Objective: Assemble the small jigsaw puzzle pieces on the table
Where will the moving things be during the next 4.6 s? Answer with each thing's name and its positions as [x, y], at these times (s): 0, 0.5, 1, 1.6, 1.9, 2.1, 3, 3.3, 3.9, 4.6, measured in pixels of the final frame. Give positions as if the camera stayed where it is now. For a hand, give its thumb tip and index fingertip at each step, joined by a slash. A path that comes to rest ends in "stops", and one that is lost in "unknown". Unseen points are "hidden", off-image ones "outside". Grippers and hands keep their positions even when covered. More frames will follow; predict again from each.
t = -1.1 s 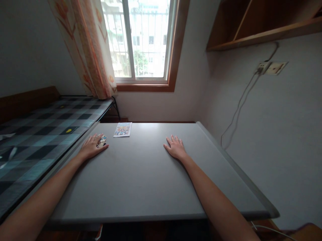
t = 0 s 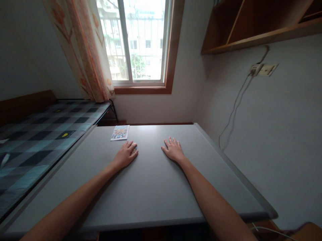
pile of small jigsaw puzzle pieces: [132, 148] [157, 144] [155, 147] [154, 147] [152, 146] [152, 147] [154, 144] [154, 143] [154, 145] [156, 146]
left hand: [137, 151]/[137, 145] [164, 145]/[162, 140] [133, 139]/[129, 132] [137, 144]/[133, 138] [136, 144]/[132, 141] [143, 146]/[142, 140] [151, 153]/[150, 152] stops

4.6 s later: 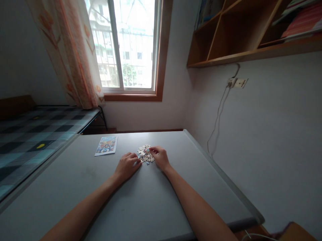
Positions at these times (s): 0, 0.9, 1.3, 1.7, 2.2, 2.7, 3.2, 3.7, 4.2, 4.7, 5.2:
left hand: [141, 162]/[140, 164] [141, 163]/[142, 163] [141, 163]/[141, 164] [141, 163]/[141, 163] [142, 162]/[140, 163] [135, 154]/[134, 157] [134, 155]/[133, 158] [136, 158]/[137, 159] stops
right hand: [149, 151]/[148, 151] [150, 152]/[148, 152] [147, 154]/[145, 155] [144, 161]/[144, 158] [144, 161]/[145, 158] [145, 157]/[145, 158] [145, 157]/[144, 158] [153, 154]/[153, 153] [152, 155]/[153, 154] [155, 152]/[155, 152] [152, 155]/[151, 155]

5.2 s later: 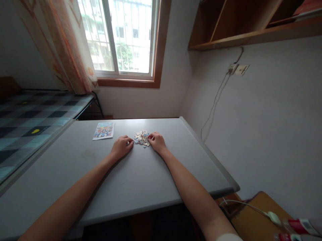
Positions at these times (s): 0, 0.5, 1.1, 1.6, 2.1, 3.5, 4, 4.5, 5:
left hand: [133, 142]/[134, 143] [133, 142]/[134, 143] [133, 142]/[134, 143] [133, 142]/[134, 143] [133, 142]/[134, 143] [133, 142]/[134, 143] [132, 142]/[134, 142] [140, 150]/[143, 140] [140, 151]/[143, 140]

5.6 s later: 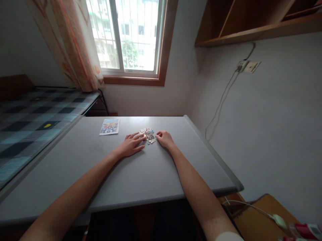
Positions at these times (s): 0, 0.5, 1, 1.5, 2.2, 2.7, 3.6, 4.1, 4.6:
left hand: [144, 147]/[147, 138] [143, 145]/[145, 133] [142, 142]/[145, 133] [139, 141]/[141, 134] [137, 136]/[137, 136] [134, 135]/[134, 134] [130, 132]/[130, 137] [127, 133]/[130, 128] [126, 134]/[128, 125]
right hand: [156, 136]/[156, 136] [157, 136]/[156, 136] [156, 136]/[156, 136] [156, 136]/[156, 136] [156, 136]/[155, 136] [156, 136]/[155, 136] [161, 127]/[158, 134] [166, 131]/[162, 131] [164, 127]/[164, 125]

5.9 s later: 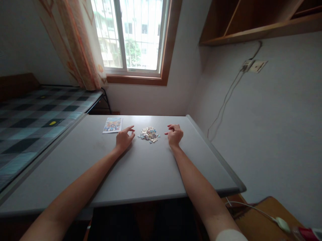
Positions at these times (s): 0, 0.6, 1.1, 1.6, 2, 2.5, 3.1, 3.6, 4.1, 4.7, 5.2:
left hand: [133, 133]/[134, 126] [129, 136]/[136, 130] [134, 134]/[138, 132] [137, 137]/[138, 136] stops
right hand: [173, 129]/[167, 129] [166, 129]/[161, 128] [163, 134]/[160, 130] [160, 134]/[158, 134] stops

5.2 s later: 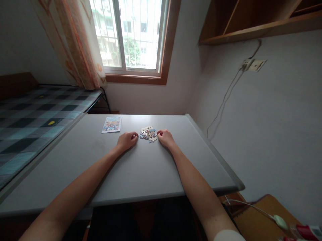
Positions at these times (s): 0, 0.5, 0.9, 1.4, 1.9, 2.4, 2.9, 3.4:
right hand: [159, 135]/[157, 134] [159, 135]/[157, 134] [159, 135]/[157, 134] [156, 138]/[156, 137] [155, 140]/[155, 138] [162, 131]/[162, 132] [151, 140]/[155, 140] [153, 141]/[154, 141]

